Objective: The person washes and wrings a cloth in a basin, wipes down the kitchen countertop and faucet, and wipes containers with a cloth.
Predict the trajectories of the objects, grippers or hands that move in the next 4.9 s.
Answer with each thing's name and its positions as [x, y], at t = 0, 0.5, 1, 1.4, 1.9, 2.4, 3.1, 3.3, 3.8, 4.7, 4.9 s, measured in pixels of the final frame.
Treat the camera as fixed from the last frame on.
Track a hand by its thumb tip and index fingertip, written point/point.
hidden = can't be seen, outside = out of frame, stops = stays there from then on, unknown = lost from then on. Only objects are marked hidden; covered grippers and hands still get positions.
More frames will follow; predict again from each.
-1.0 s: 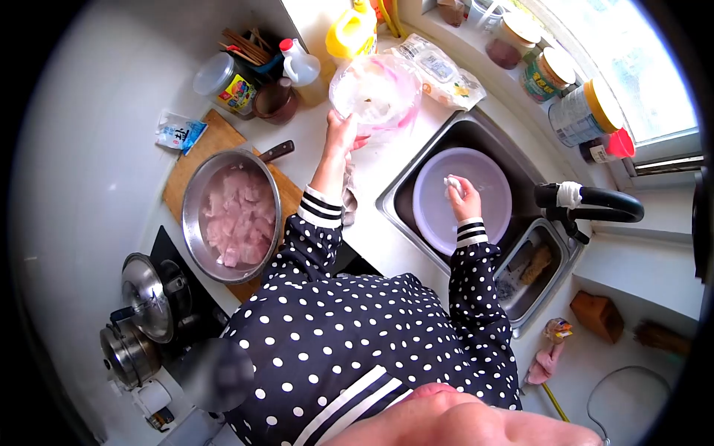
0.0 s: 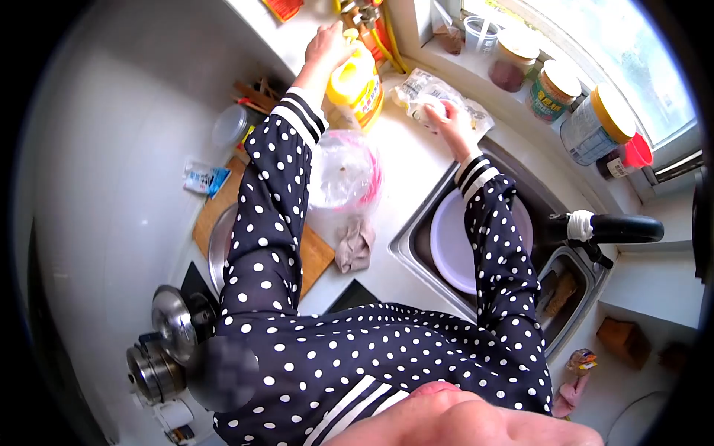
small crumpled white cloth: [427, 108] [365, 57] [368, 57] [366, 58] [369, 56] [413, 112] [526, 389] [533, 404] [574, 395] hidden hidden
amber-tinted glass mug: [581, 361] [581, 361] [581, 361] [581, 361] [581, 361] [581, 361] [581, 361] [582, 362] [579, 361] [554, 383] [558, 384]
orange and silver foil packet: [587, 359] [587, 359] [587, 359] [587, 359] [587, 359] [587, 359] [587, 359] [588, 360] [586, 358] [564, 381] [568, 382]
left hand: [355, 39]/[344, 25] [358, 33]/[359, 32] [358, 33]/[357, 31] [359, 35]/[356, 32] [360, 36]/[359, 33] [364, 33]/[359, 27] [563, 360]/[569, 346] [571, 376]/[570, 364] [571, 374]/[568, 373] [549, 390]/[543, 386] [558, 400]/[573, 383]
right hand: [428, 108]/[430, 106] [365, 51]/[363, 48] [372, 45]/[367, 43] [369, 48]/[364, 44] [371, 48]/[365, 44] [417, 110]/[414, 99] [535, 390]/[536, 380] [540, 408]/[544, 398] [570, 399]/[573, 396] [574, 393]/[571, 378] [573, 397]/[571, 381]

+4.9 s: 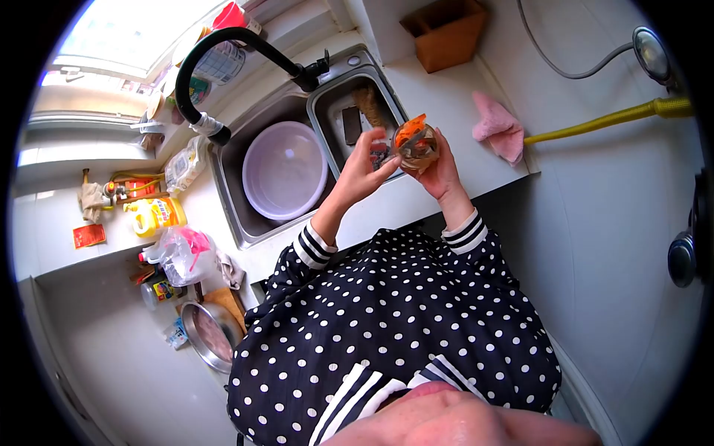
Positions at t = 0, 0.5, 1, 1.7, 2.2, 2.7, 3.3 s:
amber-tinted glass mug: [416, 148] [429, 147] [439, 156] [439, 155] [439, 154] [398, 138] [352, 165]
orange and silver foil packet: [412, 134] [433, 139] [414, 78] [408, 60] stops
left hand: [399, 160]/[387, 132] [426, 149]/[429, 135] [409, 78]/[405, 78] [403, 59]/[395, 56] [398, 57]/[386, 58] [376, 141]/[376, 147] [323, 176]/[338, 169]
right hand: [439, 130]/[412, 129] [450, 132]/[426, 127] [463, 143]/[440, 138] unknown

